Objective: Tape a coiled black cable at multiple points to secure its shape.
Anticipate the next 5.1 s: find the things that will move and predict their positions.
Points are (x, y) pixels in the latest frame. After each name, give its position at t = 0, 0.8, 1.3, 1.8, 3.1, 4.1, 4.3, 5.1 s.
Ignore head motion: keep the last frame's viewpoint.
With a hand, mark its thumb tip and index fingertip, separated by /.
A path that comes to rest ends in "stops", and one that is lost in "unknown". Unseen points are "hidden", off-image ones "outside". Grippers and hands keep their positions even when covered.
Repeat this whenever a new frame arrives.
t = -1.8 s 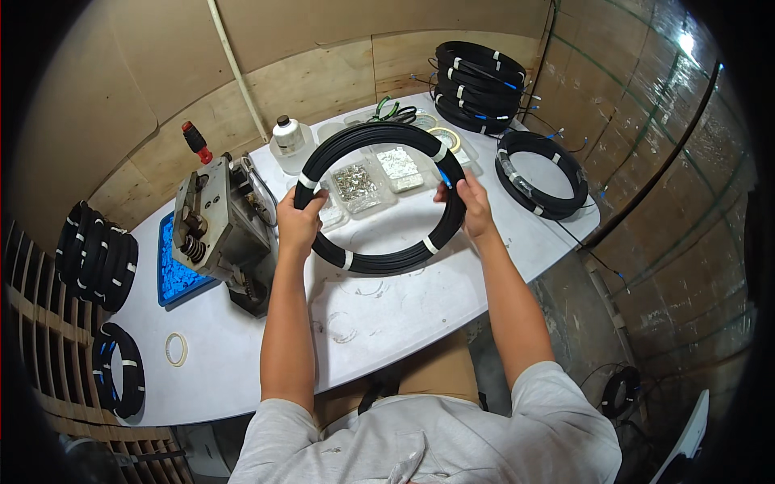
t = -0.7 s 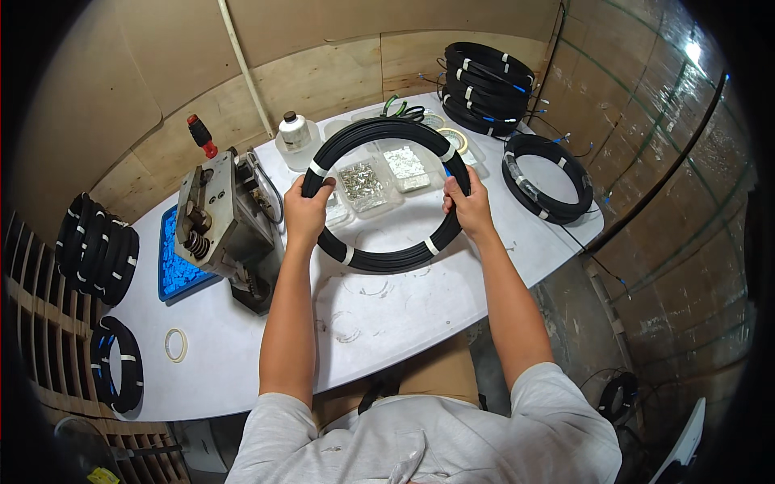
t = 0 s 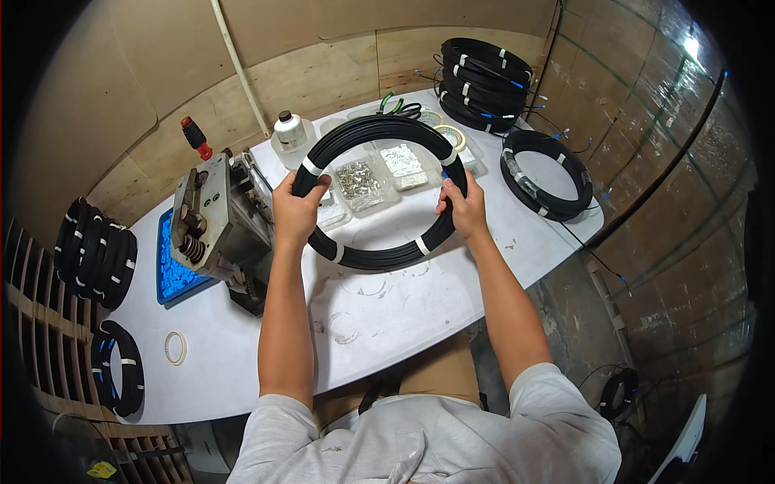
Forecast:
black cable coil with white tape bands: (379, 192) (368, 193) (365, 193) (364, 196) (367, 194) (378, 192) (381, 192) (386, 190)
left hand: (327, 181)/(319, 184) (313, 186)/(308, 185) (310, 185)/(307, 187) (308, 188)/(305, 191) (333, 162)/(324, 152) (356, 152)/(346, 142) (360, 151)/(350, 141) (369, 146)/(359, 138)
right hand: (442, 179)/(442, 181) (436, 164)/(429, 163) (438, 164)/(430, 157) (435, 163)/(428, 159) (418, 172)/(428, 146) (430, 163)/(443, 161) stops

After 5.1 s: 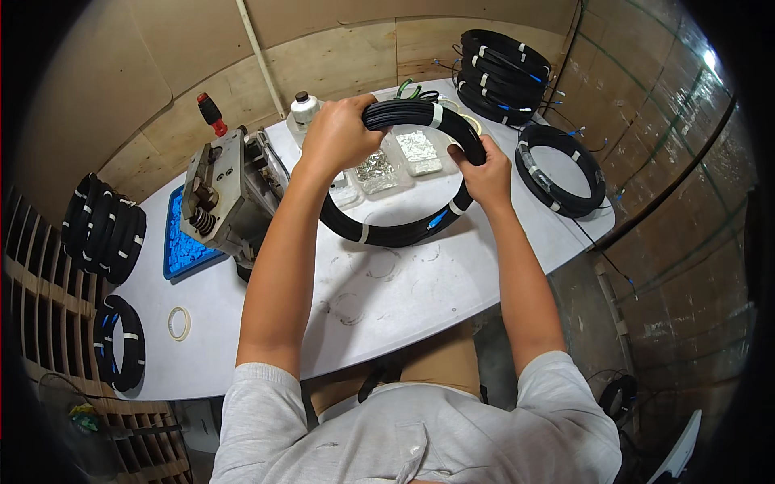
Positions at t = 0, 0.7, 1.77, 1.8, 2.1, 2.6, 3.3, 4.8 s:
black cable coil with white tape bands: (401, 173) (403, 173) (404, 172) (404, 172) (407, 172) (403, 171) (391, 169) (426, 133)
left hand: (386, 128)/(376, 119) (391, 127)/(380, 117) (397, 129)/(384, 117) (398, 129)/(385, 116) (402, 129)/(390, 116) (386, 132)/(363, 103) (343, 152)/(338, 162) (297, 161)/(354, 150)
right hand: (451, 147)/(464, 147) (451, 145)/(463, 144) (453, 140)/(464, 140) (453, 141)/(463, 140) (454, 144)/(465, 140) (455, 141)/(464, 129) (445, 148)/(456, 142) (491, 159)/(487, 160)

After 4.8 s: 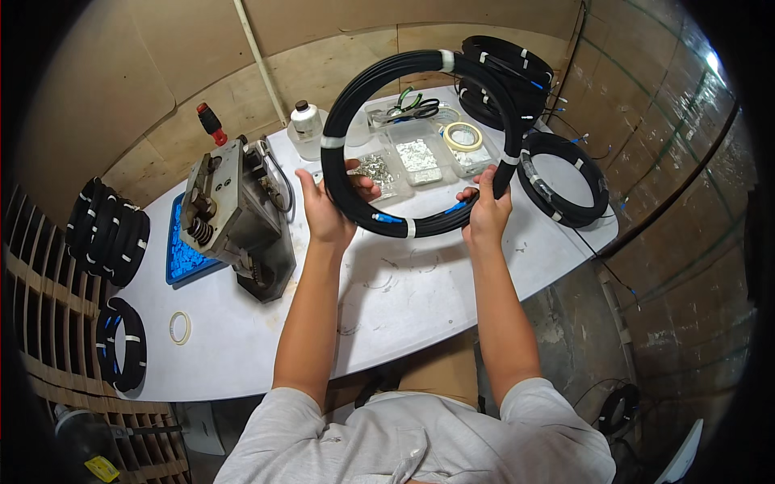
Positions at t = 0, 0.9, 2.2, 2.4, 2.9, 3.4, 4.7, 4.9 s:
black cable coil with white tape bands: (421, 143) (403, 152) (393, 181) (390, 181) (388, 184) (394, 184) stops
left hand: (293, 172)/(350, 161) (272, 177)/(323, 180) (320, 190)/(328, 193) (339, 191)/(329, 195) (336, 194)/(330, 196) (346, 197)/(331, 194) (343, 214)/(329, 190) (345, 213)/(330, 191)
right hand: (488, 168)/(485, 169) (466, 186)/(471, 189) (453, 167)/(461, 165) (450, 172)/(456, 167) (446, 178)/(452, 175) (454, 181)/(460, 179) stops

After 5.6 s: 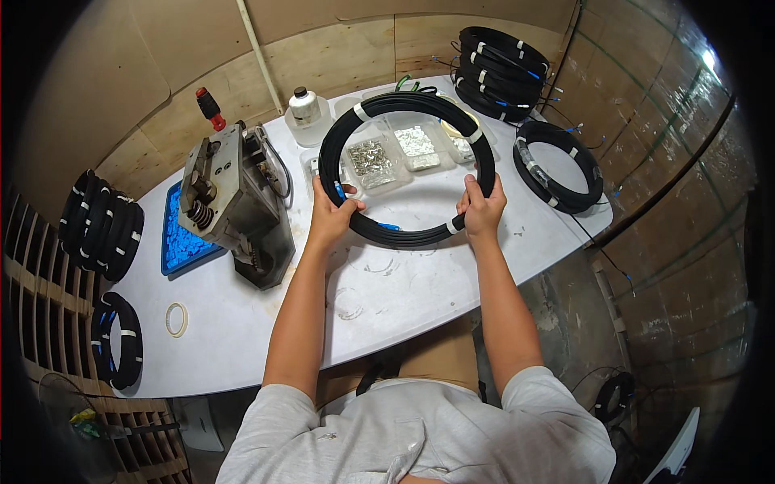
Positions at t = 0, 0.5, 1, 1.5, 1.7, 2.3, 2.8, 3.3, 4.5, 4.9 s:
black cable coil with white tape bands: (407, 169) (400, 167) (402, 160) (412, 155) (407, 155) (408, 157) (407, 166) (385, 171) (407, 150) (408, 151)
left hand: (356, 200)/(337, 178) (348, 180)/(334, 172) (362, 145)/(353, 124) (359, 169)/(348, 166) (359, 175)/(349, 170) (359, 181)/(355, 174) (353, 176)/(350, 177) (325, 164)/(315, 161) (269, 135)/(335, 161) (329, 186)/(328, 160)
right hand: (467, 175)/(473, 175) (462, 170)/(465, 164) (455, 144)/(467, 112) (466, 143)/(467, 141) (463, 142)/(464, 138) (461, 137)/(467, 142) (460, 139)/(463, 149) (464, 137)/(459, 144) (479, 160)/(489, 151) (498, 138)/(489, 153)

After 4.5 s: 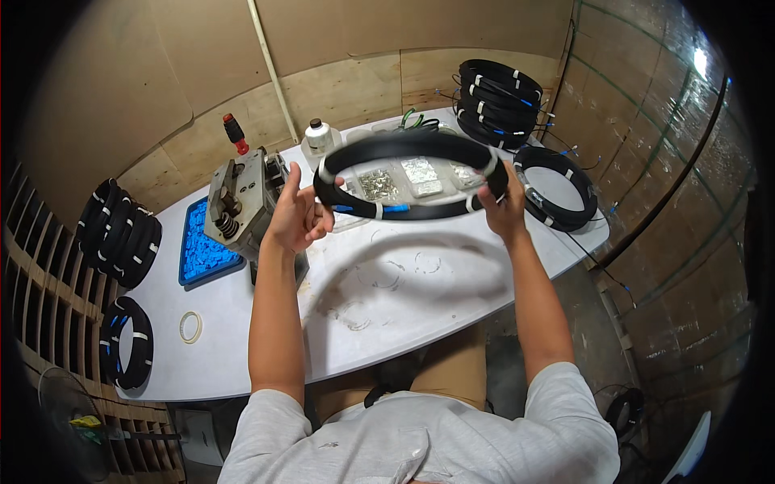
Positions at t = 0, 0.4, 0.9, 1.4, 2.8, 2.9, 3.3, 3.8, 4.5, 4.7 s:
left hand: (290, 160)/(347, 186) (342, 207)/(341, 185) (359, 205)/(351, 182) (366, 190)/(359, 164) (365, 207)/(360, 179) (367, 210)/(359, 180) (353, 185)/(353, 182) (357, 190)/(350, 185) (351, 183)/(344, 171) (353, 193)/(349, 181)
right hand: (474, 183)/(483, 175) (491, 163)/(484, 177) (495, 162)/(485, 176) (504, 158)/(492, 172) (495, 161)/(487, 175) (494, 159)/(487, 173) (488, 161)/(481, 174) (464, 181)/(468, 178) (461, 193)/(464, 178) (464, 189)/(472, 175)

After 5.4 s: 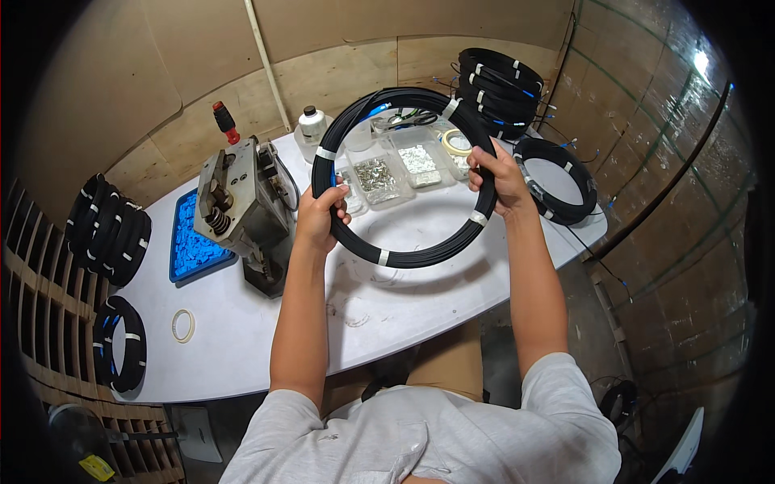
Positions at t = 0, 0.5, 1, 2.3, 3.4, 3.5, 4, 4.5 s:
black cable coil with white tape bands: (404, 178) (409, 180) (410, 183) (413, 191) (416, 163) (417, 156) (400, 179) (406, 181)
left hand: (345, 188)/(340, 181) (354, 188)/(341, 186) (352, 181)/(344, 181) (349, 193)/(343, 168) (353, 193)/(349, 187) (357, 190)/(351, 189) (340, 163)/(331, 156) (351, 197)/(346, 198)
right hand: (474, 148)/(467, 141) (471, 163)/(472, 149) (470, 166)/(469, 147) (472, 171)/(474, 156) (486, 170)/(492, 157) (482, 172)/(490, 163) (458, 164)/(460, 150) (466, 168)/(470, 164)

